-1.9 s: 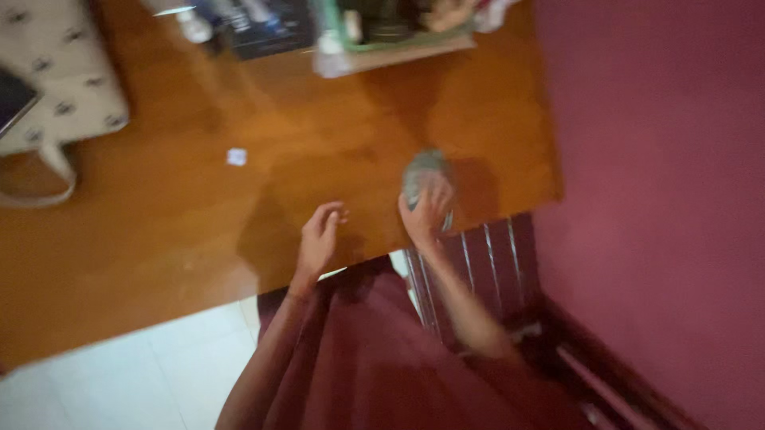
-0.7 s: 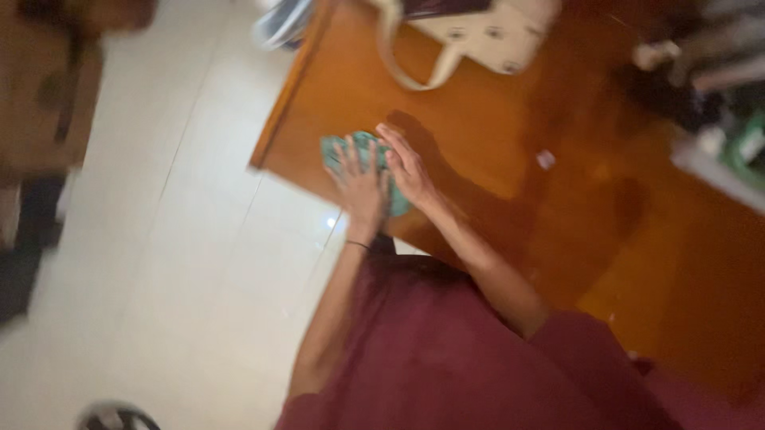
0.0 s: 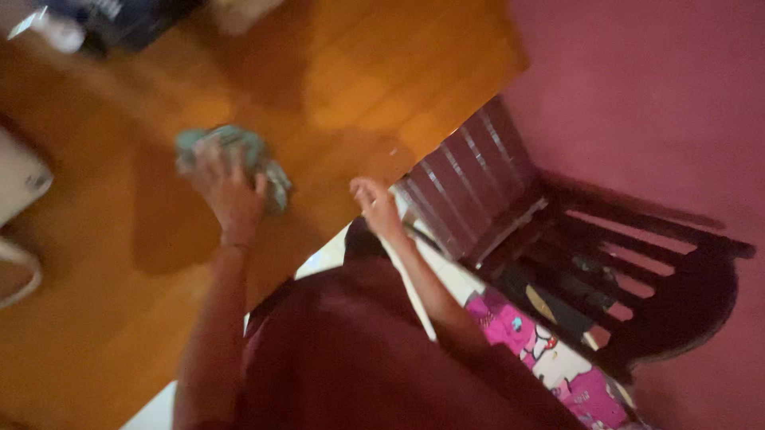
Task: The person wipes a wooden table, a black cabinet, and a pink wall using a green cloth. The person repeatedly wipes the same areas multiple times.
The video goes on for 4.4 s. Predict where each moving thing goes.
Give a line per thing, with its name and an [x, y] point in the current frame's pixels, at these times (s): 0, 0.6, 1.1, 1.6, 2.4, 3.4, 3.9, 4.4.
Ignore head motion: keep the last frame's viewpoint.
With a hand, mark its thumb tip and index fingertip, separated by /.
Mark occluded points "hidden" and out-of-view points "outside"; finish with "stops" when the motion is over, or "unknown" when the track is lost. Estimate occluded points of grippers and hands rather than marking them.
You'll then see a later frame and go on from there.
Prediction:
green cloth: [232, 162] [361, 136] [178, 242] [42, 287] [335, 145] [91, 283] [161, 236] [347, 150]
left hand: [263, 171]/[241, 142] [302, 132]/[302, 112] [124, 347]/[125, 331] [59, 384]/[56, 375] [256, 162]/[233, 132] [138, 342]/[88, 366] [141, 283]/[105, 264] [376, 212]/[381, 181]
right hand: [359, 188]/[354, 182] [347, 150]/[344, 119] [174, 264]/[143, 259] [54, 315]/[21, 310] [327, 150]/[334, 132] [113, 310]/[94, 297] [172, 258]/[147, 247] [355, 169]/[347, 145]

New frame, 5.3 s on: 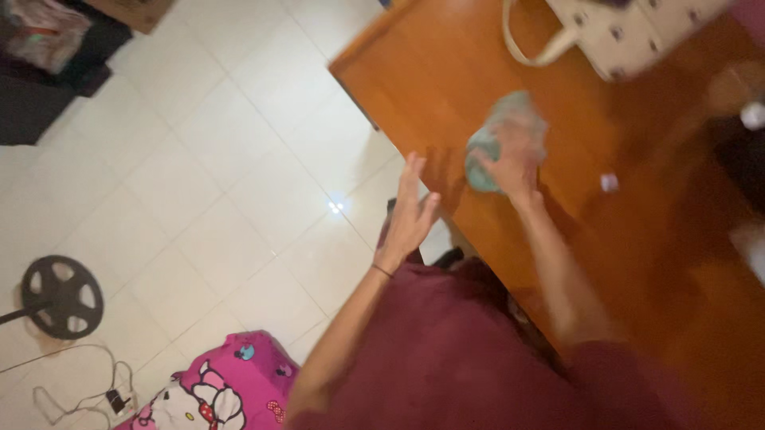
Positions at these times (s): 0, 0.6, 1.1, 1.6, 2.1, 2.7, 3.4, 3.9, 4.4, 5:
green cloth: [506, 140] [436, 78] [589, 294] [591, 310] [449, 172] [552, 183] [596, 285] [448, 124] [512, 170] [580, 284]
left hand: [435, 195]/[420, 159] [404, 81]/[407, 59] [543, 317]/[583, 316] [561, 224]/[561, 196] [356, 159]/[334, 139] [536, 148]/[550, 132] [582, 253]/[590, 217] [364, 142]/[352, 119] [485, 159]/[502, 136] [587, 274]/[582, 225]
right hand: [469, 155]/[487, 130] [411, 88]/[419, 72] [573, 283]/[594, 292] [580, 294]/[609, 306] [437, 194]/[430, 173] [520, 183]/[535, 170] [559, 294]/[579, 280] [428, 152]/[425, 129] [480, 181]/[493, 161] [554, 290]/[575, 273]

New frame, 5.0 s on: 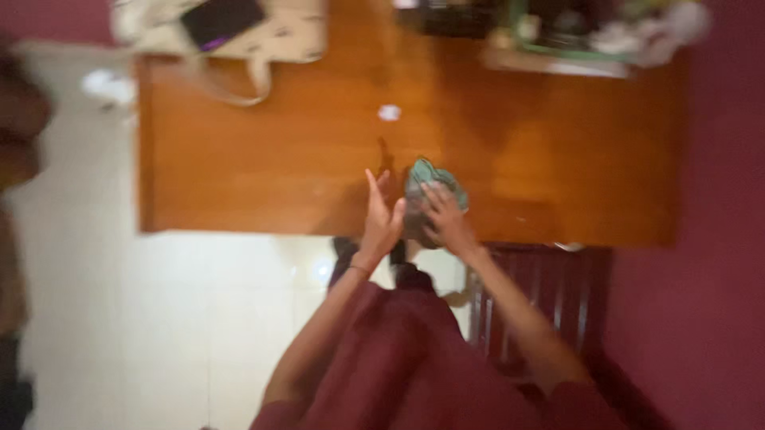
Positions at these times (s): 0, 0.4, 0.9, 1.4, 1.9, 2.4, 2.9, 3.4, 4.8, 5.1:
green cloth: [434, 197] [306, 168] [185, 188] [418, 164] [598, 135] [416, 117] [312, 157] [286, 128] [390, 166] [304, 135]
left hand: [402, 196]/[366, 166] [288, 230]/[235, 220] [209, 201]/[193, 184] [427, 188]/[426, 159] [618, 158]/[608, 130] [440, 124]/[420, 110] [341, 177]/[316, 157] [300, 147]/[285, 127] [385, 229]/[394, 226] [332, 256]/[345, 248]
right hand: [424, 219]/[421, 194] [317, 195]/[297, 162] [310, 162]/[316, 137] [524, 228]/[527, 219] [649, 255]/[652, 244] [561, 172]/[556, 164] [350, 162]/[333, 143] [320, 148]/[322, 109] [397, 184]/[379, 178] [289, 163]/[271, 139]

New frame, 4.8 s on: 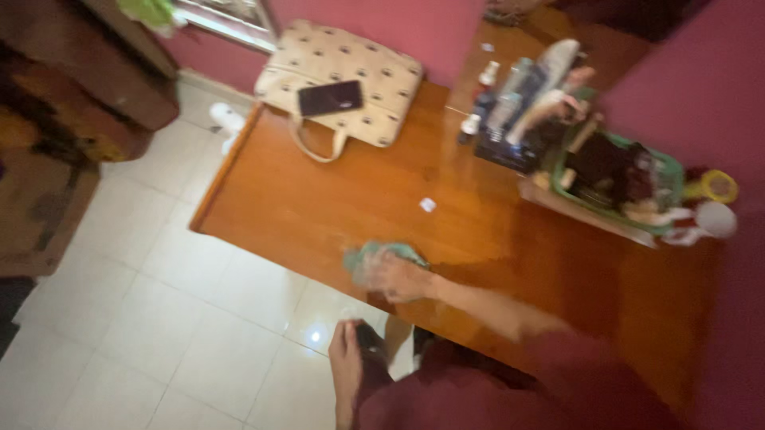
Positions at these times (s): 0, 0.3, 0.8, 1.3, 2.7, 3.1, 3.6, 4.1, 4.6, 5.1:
green cloth: [384, 265] [319, 205] [356, 258] [567, 360] [281, 202] [279, 213] [422, 275] [585, 372] [540, 300] [310, 255]
left hand: [348, 325]/[360, 325] [286, 329]/[303, 327] [330, 251]/[333, 252] [519, 394]/[529, 385] [264, 308]/[271, 300] [236, 257]/[245, 255] [412, 301]/[417, 298] [520, 391]/[519, 394] [466, 346]/[469, 345] [296, 320]/[305, 315]
right hand: [383, 285]/[369, 272] [295, 224]/[289, 197] [339, 275]/[338, 253] [525, 363]/[548, 348] [272, 223]/[258, 202] [268, 233]/[256, 208] [409, 284]/[418, 266] [551, 380]/[569, 365] [517, 304]/[516, 292] [298, 275]/[280, 261]

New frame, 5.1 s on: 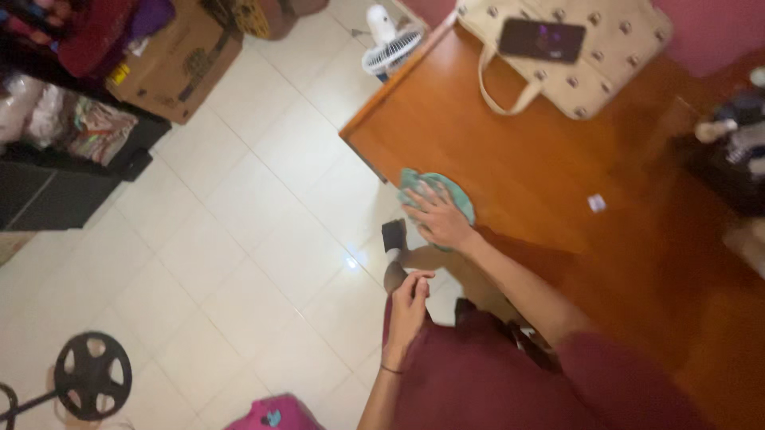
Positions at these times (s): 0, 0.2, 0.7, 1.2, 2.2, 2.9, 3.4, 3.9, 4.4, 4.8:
green cloth: [438, 204] [410, 120] [433, 98] [453, 116] hidden outside outside outside outside outside
left hand: [425, 278]/[433, 273] [376, 226]/[384, 225] [343, 165]/[354, 166] [287, 53]/[300, 57] outside outside outside outside outside outside
right hand: [419, 222]/[405, 203] [381, 120]/[395, 93] [411, 102]/[422, 72] [448, 96]/[467, 98] unknown

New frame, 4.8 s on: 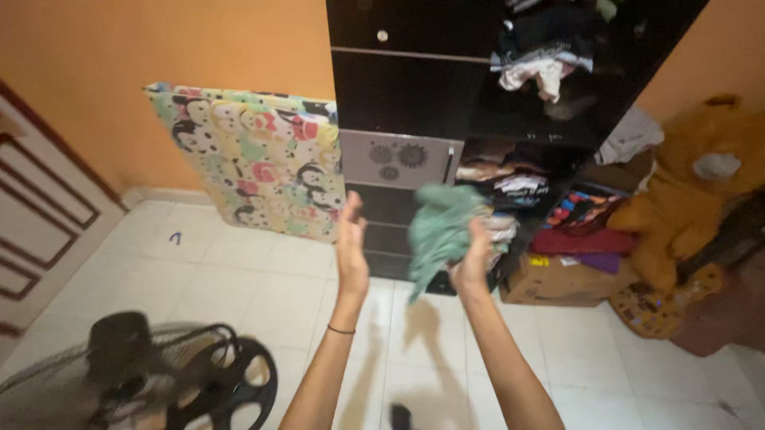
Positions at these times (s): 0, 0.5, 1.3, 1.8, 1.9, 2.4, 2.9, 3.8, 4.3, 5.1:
green cloth: [443, 231] [345, 128] outside [367, 36] outside [558, 48] [396, 93] outside [426, 37] [416, 101]
left hand: [363, 223]/[358, 194] [324, 131]/[338, 98] [266, 89]/[279, 73] [296, 91]/[309, 88] [318, 100]/[328, 96] [401, 117]/[401, 108] [428, 166]/[418, 113] [387, 46]/outside [288, 83]/[334, 80] [302, 189]/[324, 188]
right hand: [469, 223]/[450, 215] [373, 147]/[373, 125] outside [370, 67]/[364, 42] outside [483, 82]/[491, 55] [404, 124]/[399, 94] [403, 116]/[440, 73] [392, 97]/[396, 47] [397, 112]/[398, 103]

